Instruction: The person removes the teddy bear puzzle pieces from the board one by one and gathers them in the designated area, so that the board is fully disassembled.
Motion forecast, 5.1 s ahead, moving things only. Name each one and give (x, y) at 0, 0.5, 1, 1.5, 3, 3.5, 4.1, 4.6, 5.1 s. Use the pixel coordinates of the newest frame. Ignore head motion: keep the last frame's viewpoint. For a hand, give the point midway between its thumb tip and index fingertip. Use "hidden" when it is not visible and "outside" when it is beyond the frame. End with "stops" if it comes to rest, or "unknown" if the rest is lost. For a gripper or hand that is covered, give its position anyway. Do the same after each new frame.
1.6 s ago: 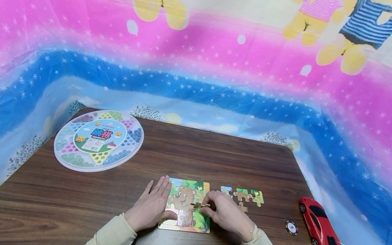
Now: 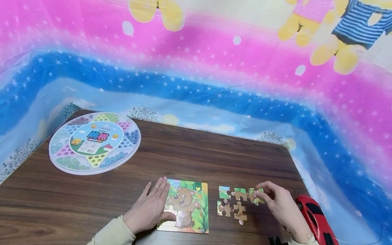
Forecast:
brown and green puzzle piece with bear arm: (256, 197) (261, 212) (259, 214) stops
right hand: (248, 187) (255, 204) (253, 206) (253, 209) (252, 204) (235, 195) (192, 200) (175, 210) (172, 213)

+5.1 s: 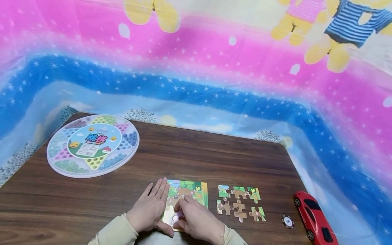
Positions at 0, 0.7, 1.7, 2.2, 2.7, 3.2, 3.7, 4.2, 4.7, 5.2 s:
yellow-green corner puzzle piece with bear foot: (168, 218) (168, 218) (169, 217) (170, 216) (171, 215) (187, 209) (223, 215) (225, 225) stops
right hand: (172, 213) (170, 214) (171, 213) (172, 213) (171, 211) (187, 205) (220, 208) (222, 216) stops

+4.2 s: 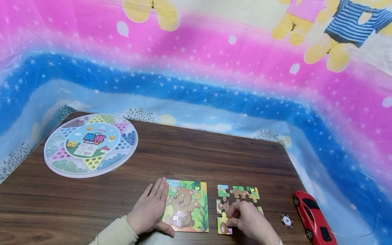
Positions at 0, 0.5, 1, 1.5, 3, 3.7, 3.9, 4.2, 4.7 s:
right hand: (222, 216) (222, 218) (223, 218) (224, 217) (224, 218) (209, 209) (200, 208) (185, 209) (179, 211)

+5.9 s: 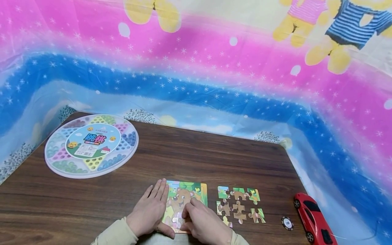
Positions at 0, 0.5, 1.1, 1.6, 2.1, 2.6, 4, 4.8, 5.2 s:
brown and pink puzzle piece with bear belly: (180, 220) (180, 220) (180, 220) (180, 219) (180, 220) (181, 218) (225, 206) (244, 229) (244, 232)
right hand: (180, 218) (180, 217) (181, 217) (180, 217) (180, 217) (182, 219) (223, 201) (243, 222) (241, 223)

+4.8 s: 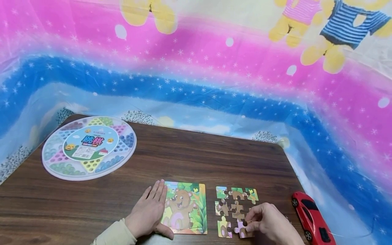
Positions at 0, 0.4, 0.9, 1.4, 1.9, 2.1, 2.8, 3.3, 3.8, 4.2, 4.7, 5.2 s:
right hand: (241, 221) (240, 223) (240, 219) (240, 220) (239, 220) (237, 218) (215, 206) (199, 210) (194, 210) (192, 212) (193, 215) (193, 216)

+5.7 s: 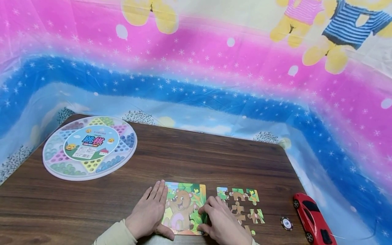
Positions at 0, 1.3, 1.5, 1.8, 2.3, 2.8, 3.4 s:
green leafy corner puzzle piece: (196, 220) (197, 221) (198, 219) (229, 206) (264, 231) (264, 236) (264, 236)
right hand: (194, 217) (196, 218) (198, 214) (226, 201) (257, 222) (257, 227) (256, 228)

